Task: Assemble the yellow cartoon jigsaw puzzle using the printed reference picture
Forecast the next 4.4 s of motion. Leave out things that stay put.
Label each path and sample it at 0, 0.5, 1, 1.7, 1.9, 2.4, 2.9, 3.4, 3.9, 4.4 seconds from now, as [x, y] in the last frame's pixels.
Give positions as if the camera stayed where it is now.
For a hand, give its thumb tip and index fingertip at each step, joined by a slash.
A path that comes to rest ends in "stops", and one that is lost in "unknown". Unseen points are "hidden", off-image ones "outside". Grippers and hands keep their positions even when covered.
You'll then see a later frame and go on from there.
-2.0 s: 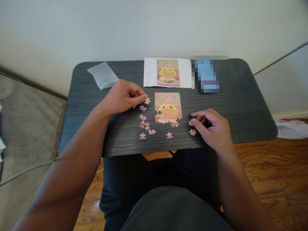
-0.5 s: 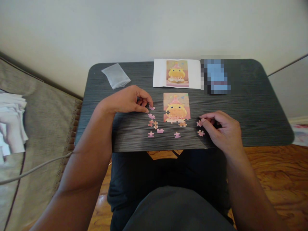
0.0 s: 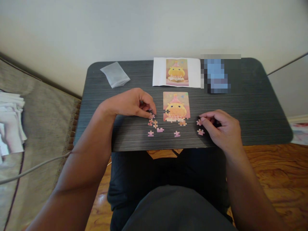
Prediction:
orange puzzle piece: [155, 124] [155, 125] [161, 115] [166, 111] [167, 111] [167, 111] [167, 112] [167, 111] [167, 112] [167, 115]
left hand: [154, 118]/[155, 117] [156, 125]/[157, 124] [159, 115]/[156, 115] [168, 111]/[165, 111] [168, 111]/[167, 109] [166, 111]/[165, 112] [164, 113]/[164, 112] [165, 113]/[164, 112] [165, 114]/[164, 113] [164, 119]/[163, 117]
right hand: [202, 120]/[200, 119] [202, 120]/[200, 120] [201, 120]/[200, 120] [201, 119]/[200, 120] [201, 119]/[200, 120] [202, 119]/[200, 120] [201, 119]/[200, 119] [209, 115]/[203, 116] [219, 113]/[211, 113] [216, 115]/[209, 114]

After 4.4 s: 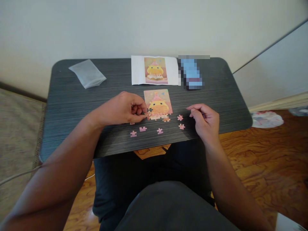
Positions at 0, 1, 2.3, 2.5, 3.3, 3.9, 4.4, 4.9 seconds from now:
orange puzzle piece: [148, 114] [139, 123] stops
pink and orange puzzle piece: [132, 123] [132, 123] [137, 117] [137, 112] [141, 103] [145, 105] [142, 96] [143, 94]
left hand: [145, 118]/[145, 116] [133, 116]/[136, 114] [138, 118]/[136, 117] [138, 113]/[137, 112] [145, 105]/[144, 103] [148, 109]/[147, 105] [145, 98]/[143, 97] [144, 97]/[145, 98]
right hand: [193, 110]/[188, 110] [192, 110]/[187, 110] [191, 111]/[186, 111] [191, 111]/[186, 111] [190, 111]/[185, 111] [190, 111]/[184, 112] [187, 112]/[183, 112] [185, 112]/[181, 114]

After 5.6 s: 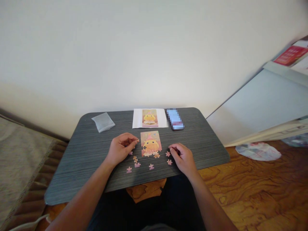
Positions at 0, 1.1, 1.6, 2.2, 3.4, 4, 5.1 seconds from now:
right hand: [172, 148]/[169, 149] [180, 112]/[180, 110] [183, 111]/[183, 113] [167, 138]/[168, 141] [166, 141]/[168, 144] [167, 139]/[168, 142] [168, 154]/[171, 149]

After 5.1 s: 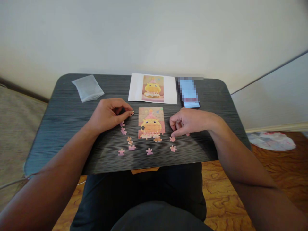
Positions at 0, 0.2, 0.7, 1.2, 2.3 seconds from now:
pale yellow and pink puzzle piece: hidden hidden hidden [116, 110] [126, 121]
left hand: [132, 113]/[133, 112] [132, 113]/[133, 113] [126, 108]/[128, 109] [117, 113]/[117, 106] [126, 123]/[123, 122]

